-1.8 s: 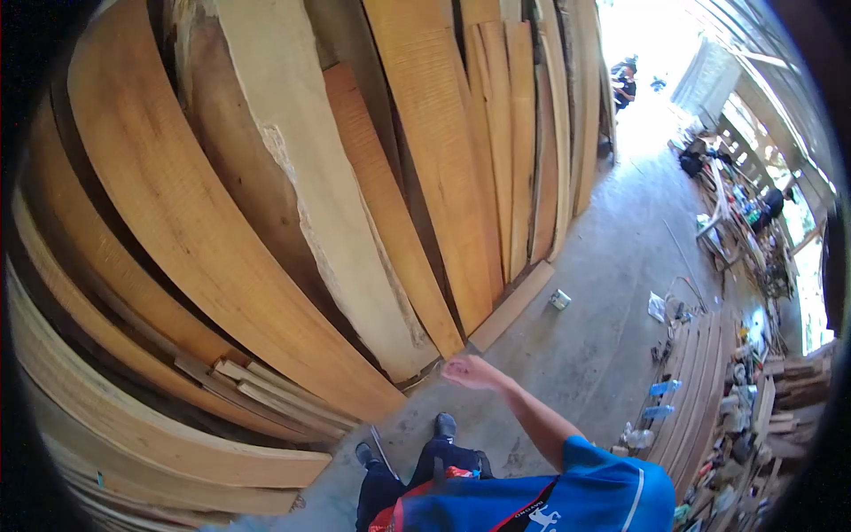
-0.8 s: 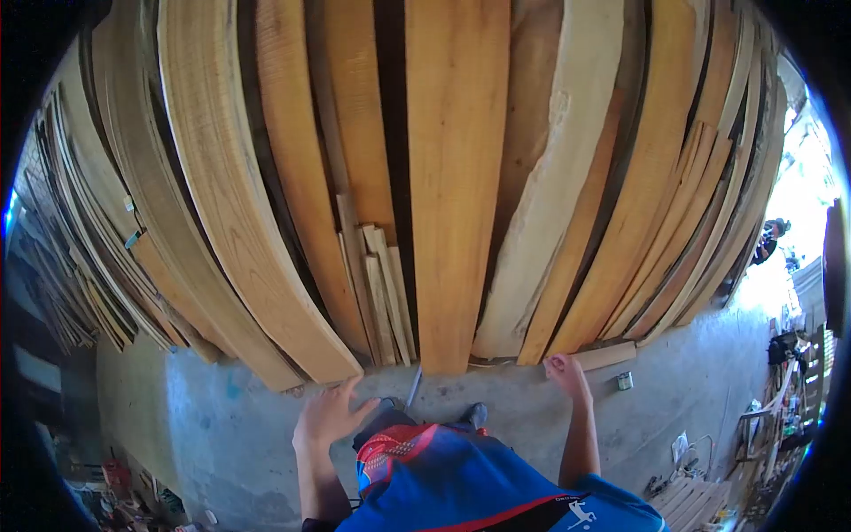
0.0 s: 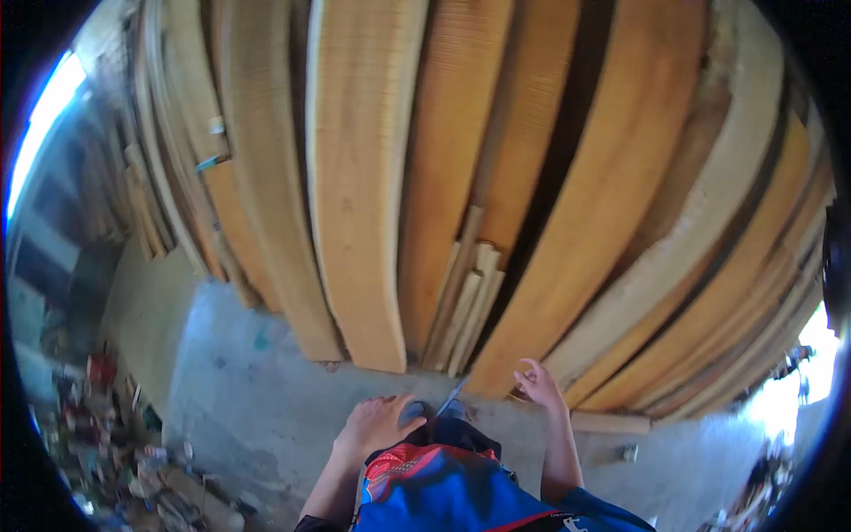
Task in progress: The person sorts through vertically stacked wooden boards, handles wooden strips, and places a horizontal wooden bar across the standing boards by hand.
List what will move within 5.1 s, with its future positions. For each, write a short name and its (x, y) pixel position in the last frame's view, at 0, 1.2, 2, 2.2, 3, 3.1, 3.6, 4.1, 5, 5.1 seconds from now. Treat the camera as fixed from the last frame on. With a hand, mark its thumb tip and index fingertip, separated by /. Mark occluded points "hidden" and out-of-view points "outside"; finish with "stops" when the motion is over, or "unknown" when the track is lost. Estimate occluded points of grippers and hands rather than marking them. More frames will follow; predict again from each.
long pale wooden strip: hidden (158, 145) (158, 145) (158, 145) (158, 145) (158, 145) (165, 85) (164, 94) (117, 127) (113, 133)
long tan wooden strip: hidden (167, 142) (167, 142) (167, 142) (167, 142) (167, 142) (185, 82) (184, 89) (139, 128) (135, 137)
left hand: (422, 423)/(410, 397) (137, 430)/(131, 420) (102, 331)/(101, 327) (104, 310)/(105, 306) (133, 206)/(136, 205) (139, 190)/(141, 186) (157, 121)/(159, 120) (158, 116)/(159, 115) (118, 151)/(120, 150) (114, 154)/(116, 156)
right hand: (514, 374)/(520, 361) (198, 314)/(203, 305) (151, 228)/(155, 217) (158, 215)/(161, 204) (150, 148)/(157, 139) (156, 137)/(165, 125) (163, 124)/(174, 122) (168, 119)/(176, 118) (129, 155)/(134, 157) (125, 161)/(130, 163)

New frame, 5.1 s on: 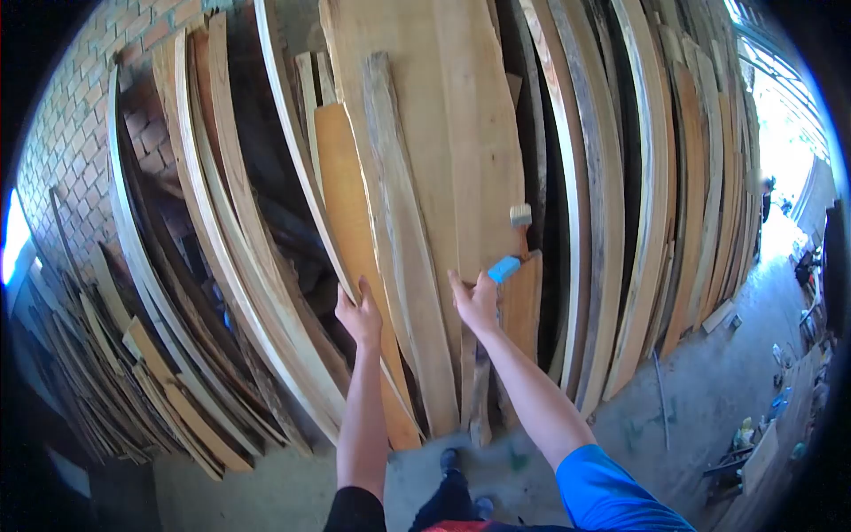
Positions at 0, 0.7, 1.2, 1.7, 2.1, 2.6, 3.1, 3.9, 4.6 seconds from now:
long pale wooden strip: (323, 229) (339, 248) (360, 220) (377, 177) (370, 173) stops
long tan wooden strip: (467, 223) (436, 248) (414, 227) (437, 175) (430, 167) (418, 168) (420, 180) stops
left hand: (360, 276)/(361, 284) (362, 271)/(360, 278) (371, 252)/(374, 264) (388, 218)/(386, 234) (382, 209)/(378, 228) (385, 210)/(375, 223) (343, 387)/(344, 388) (437, 330)/(442, 327) (635, 352)/(625, 345)
right hand: (450, 275)/(460, 278) (417, 269)/(427, 275) (403, 255)/(412, 251) (432, 222)/(439, 223) (425, 217)/(433, 222) (414, 213)/(423, 221) (438, 281)/(459, 271) (569, 390)/(582, 374) (688, 422)/(685, 416)

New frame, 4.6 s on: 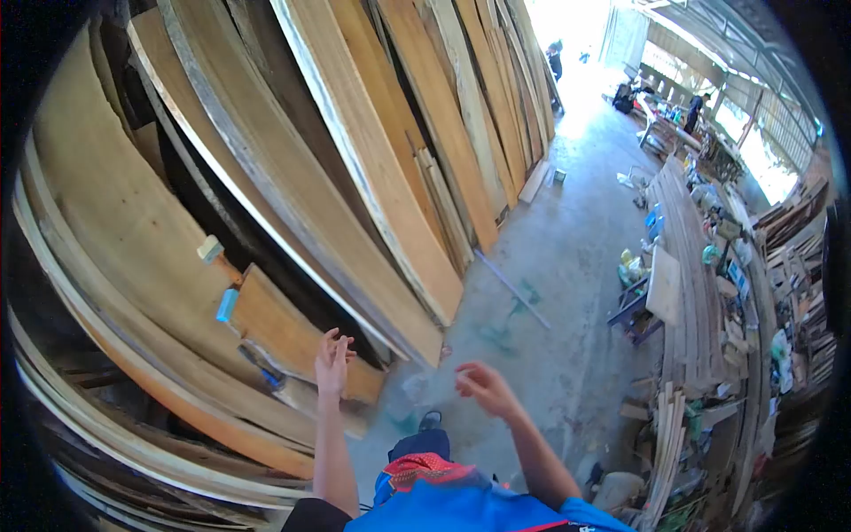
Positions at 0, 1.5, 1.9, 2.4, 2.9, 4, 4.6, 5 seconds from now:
brown square wooden stick: (435, 206) (435, 206) (435, 206) (427, 199) hidden (517, 200) (526, 205) (533, 201)
left hand: (342, 339)/(337, 331) (494, 158)/(482, 163) (450, 134)/(437, 138) (427, 126)/(415, 123) (496, 122)/(490, 120) (457, 141)/(441, 144) (445, 177)/(433, 172) (444, 170)/(430, 163)
right hand: (463, 379)/(459, 369) (601, 172)/(597, 176) (582, 153)/(580, 157) (543, 137)/(542, 142) (509, 139)/(503, 135) (517, 130)/(521, 135) (523, 131)/(527, 138) (534, 130)/(535, 138)

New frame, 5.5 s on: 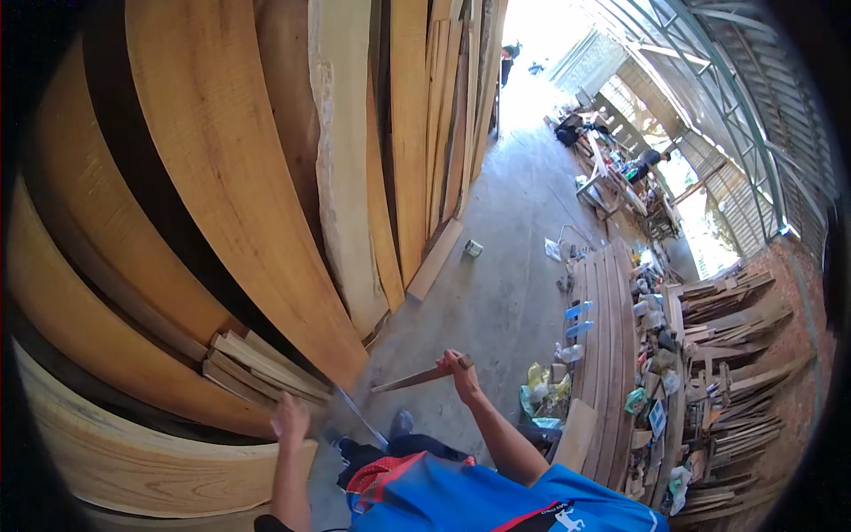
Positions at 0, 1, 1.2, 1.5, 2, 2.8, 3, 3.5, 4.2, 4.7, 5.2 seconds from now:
brown square wooden stick: (419, 378) (400, 356) (401, 343) (414, 350) (444, 344) (454, 351) (459, 352) (456, 354) (443, 356) (403, 351) (387, 369)
short pale wooden slat: (293, 410) (366, 428) (381, 436) (395, 426) (389, 393) (358, 353) (346, 349) (336, 344) (328, 344) stops
left hand: (304, 405)/(285, 394) (406, 443)/(395, 433) (413, 440)/(397, 431) (425, 424)/(408, 415) (422, 404)/(404, 394) (359, 329)/(350, 320) (340, 321)/(330, 312) (323, 315)/(314, 304) (367, 357)/(357, 354) (368, 463)/(361, 467) (280, 423)/(262, 424)
right hand: (446, 352)/(444, 367) (434, 317)/(442, 322) (432, 299)/(441, 306) (457, 313)/(465, 319) (497, 302)/(502, 310) (502, 311)/(509, 320) (503, 313)/(510, 322) (499, 315)/(500, 325) (490, 320)/(495, 329) (435, 324)/(443, 327) (395, 363)/(402, 359)

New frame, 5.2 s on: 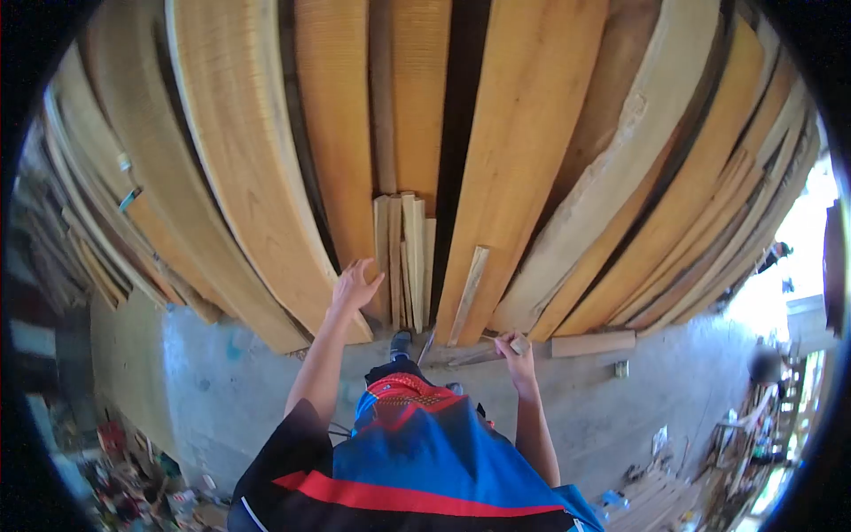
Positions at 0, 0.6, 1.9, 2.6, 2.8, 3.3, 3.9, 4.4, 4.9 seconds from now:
brown square wooden stick: (479, 355) (498, 339) (555, 356) (571, 373) (573, 371) (575, 376) (577, 379) (577, 373) (578, 364)
flat tan wooden slat: (382, 262) (383, 260) (431, 318) (469, 335) (473, 334) (479, 328) (470, 301) (463, 291) (466, 284)
left hand: (381, 275)/(370, 262) (392, 229)/(389, 206) (466, 317)/(459, 299) (513, 339)/(509, 323) (512, 336)/(507, 320) (512, 322)/(507, 307) (497, 266)/(493, 250) (482, 246)/(473, 231) (481, 233)/(480, 219)
right hand: (497, 340)/(504, 344) (519, 344)/(520, 354) (576, 339)/(576, 347) (591, 356)/(591, 365) (591, 358)/(592, 367) (592, 366)/(594, 374) (592, 371)/(592, 379) (596, 367)/(594, 376) (598, 361)/(597, 369)

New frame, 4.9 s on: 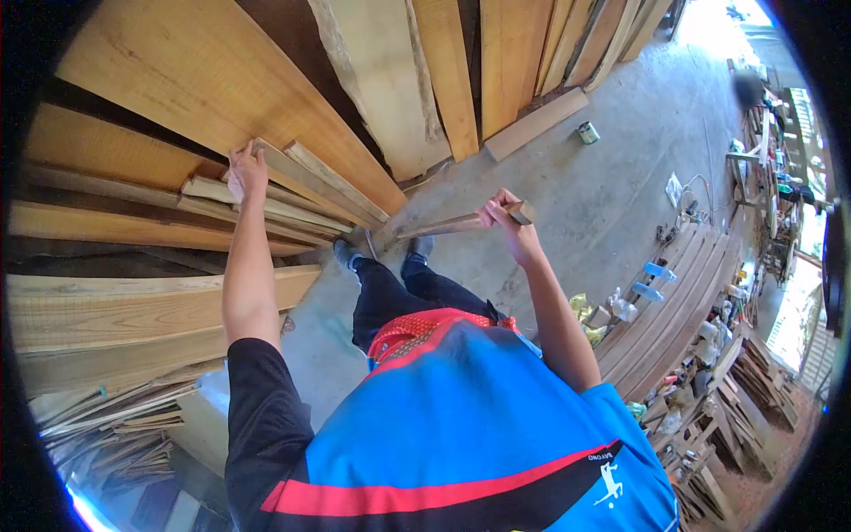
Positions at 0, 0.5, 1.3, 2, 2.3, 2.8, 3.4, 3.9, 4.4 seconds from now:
brown square wooden stick: (456, 225) (446, 216) (342, 219) (308, 228) (334, 234) (382, 245) (443, 200) (486, 195) (507, 210)
narrow light wooden strip: (259, 223) (259, 223) (259, 223) (259, 223) (252, 216) (266, 229) (298, 263) (337, 230) (368, 197)
left hand: (261, 148)/(250, 137) (262, 157)/(248, 149) (236, 249)/(232, 247) (187, 208)/(172, 196) (190, 197)/(178, 179) (209, 219)/(200, 212) (270, 291)/(261, 273) (307, 247)/(297, 228) (361, 194)/(351, 178)
right hand: (487, 202)/(495, 212) (483, 188)/(493, 198) (364, 147)/(374, 158) (325, 202)/(328, 212) (365, 220)/(367, 229) (432, 239)/(431, 245) (478, 165)/(478, 175) (524, 156)/(524, 168) (535, 176)/(536, 188)

